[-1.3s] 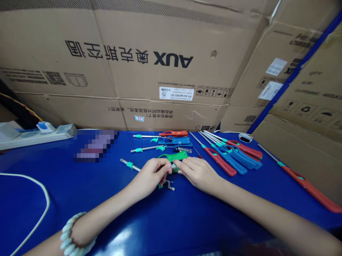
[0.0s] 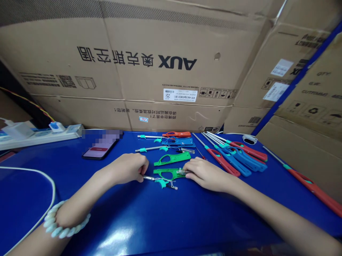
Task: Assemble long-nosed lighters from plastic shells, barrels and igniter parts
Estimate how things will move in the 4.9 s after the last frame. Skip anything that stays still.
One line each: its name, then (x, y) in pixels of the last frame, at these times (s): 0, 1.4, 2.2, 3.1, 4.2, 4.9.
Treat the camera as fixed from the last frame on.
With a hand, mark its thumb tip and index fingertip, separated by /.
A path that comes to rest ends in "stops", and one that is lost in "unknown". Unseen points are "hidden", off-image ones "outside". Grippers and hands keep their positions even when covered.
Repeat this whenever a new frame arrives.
metal barrel with teal collar and igniter wires: (145, 177) (129, 181) stops
clear gas tank with valve: (182, 171) (187, 160) (182, 173) stops
left hand: (138, 178)/(142, 177) (170, 182)/(168, 186) (171, 174)/(172, 178) stops
right hand: (185, 175)/(188, 178) (188, 164)/(185, 163) (186, 174)/(183, 175) (184, 177)/(183, 177) stops

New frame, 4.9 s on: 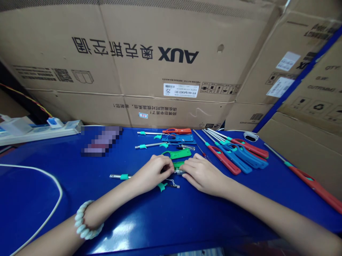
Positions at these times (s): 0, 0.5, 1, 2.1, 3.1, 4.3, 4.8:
metal barrel with teal collar and igniter wires: (129, 177) (129, 177) (129, 177) (129, 177) (142, 180) (150, 168) (149, 164)
clear gas tank with valve: (181, 171) (180, 171) (180, 171) (180, 170) (180, 172) (187, 160) (182, 161)
left hand: (173, 170)/(172, 175) (173, 169)/(172, 175) (172, 170)/(171, 175) (172, 169)/(172, 175) (140, 183)/(143, 178) (157, 168)/(154, 170) (152, 163)/(151, 167)
right hand: (182, 174)/(182, 174) (182, 174)/(182, 174) (183, 172)/(182, 172) (182, 172)/(181, 171) (182, 174)/(181, 174) (190, 161)/(188, 161) (184, 162)/(183, 162)

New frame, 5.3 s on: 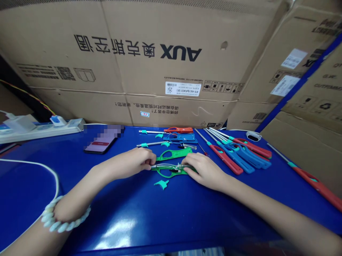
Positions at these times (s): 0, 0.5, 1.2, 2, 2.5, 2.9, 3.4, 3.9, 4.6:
metal barrel with teal collar and igniter wires: (150, 167) (150, 168) (149, 168) (149, 168) (149, 169) (149, 169) (150, 169) (143, 169) (143, 168)
left hand: (149, 166)/(149, 170) (149, 167)/(150, 170) (149, 166)/(150, 170) (149, 166)/(151, 170) (149, 169)/(149, 170) (149, 169)/(149, 171) (148, 167)/(150, 171) (152, 166)/(156, 171) (159, 165)/(162, 167)
right hand: (185, 168)/(183, 168) (183, 170)/(182, 168) (183, 170)/(183, 169) (179, 173)/(179, 172) (179, 173)/(180, 174) (179, 173)/(180, 174) (180, 173)/(181, 174) (180, 172)/(181, 175) (180, 174)/(177, 170)

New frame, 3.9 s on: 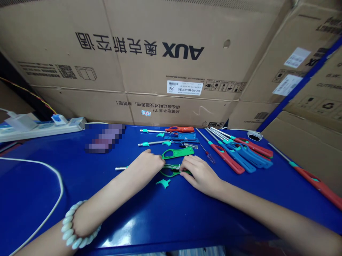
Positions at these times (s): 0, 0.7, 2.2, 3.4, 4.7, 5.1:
metal barrel with teal collar and igniter wires: (144, 168) (145, 167) (144, 167) (123, 168) stops
left hand: (153, 165)/(158, 170) (160, 164)/(163, 166) (166, 163)/(164, 168) (167, 164)/(166, 169) (163, 162)/(164, 169) (162, 162)/(164, 169)
right hand: (182, 171)/(183, 174) (181, 174)/(179, 170) (179, 175)/(175, 169) (178, 176)/(175, 168) (178, 174)/(175, 167) (178, 174)/(171, 166)

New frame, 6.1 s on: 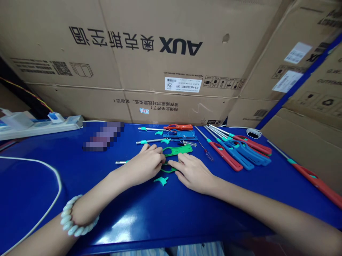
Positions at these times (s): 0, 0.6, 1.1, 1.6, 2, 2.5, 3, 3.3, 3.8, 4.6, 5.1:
metal barrel with teal collar and igniter wires: (125, 163) (161, 164) (120, 164) (142, 163) (121, 164) (122, 164) (164, 166) (170, 167) (115, 173) stops
teal plastic trigger: (161, 181) (161, 181) (165, 184) (162, 184) (162, 184) (162, 184) (162, 184) (162, 184) (164, 184) (166, 168) (169, 169)
left hand: (161, 161)/(161, 168) (158, 167)/(157, 172) (161, 184)/(159, 181) (158, 158)/(161, 163) (160, 158)/(160, 164) (160, 159)/(160, 165) (160, 163)/(159, 170) (162, 166)/(161, 172) (159, 187)/(162, 186) (162, 164)/(163, 171) (166, 165)/(168, 170)
right hand: (177, 171)/(169, 164) (177, 169)/(177, 168) (177, 166)/(177, 168) (177, 165)/(177, 167) (177, 165)/(178, 167) (179, 165)/(179, 166) (180, 166)/(182, 169) (181, 169)/(182, 173) (182, 169)/(182, 172) stops

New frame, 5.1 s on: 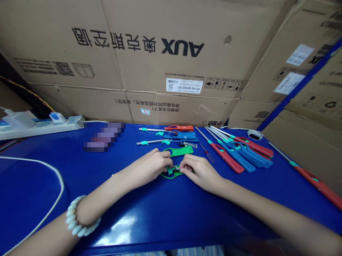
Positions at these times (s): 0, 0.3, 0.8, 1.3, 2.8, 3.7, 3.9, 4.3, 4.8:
right hand: (182, 168)/(182, 171) (182, 167)/(182, 172) (182, 168)/(182, 171) (181, 168)/(182, 171) (182, 169)/(183, 172) (182, 169)/(185, 175) (182, 169)/(185, 175) (181, 169)/(184, 176) (181, 175)/(182, 177)

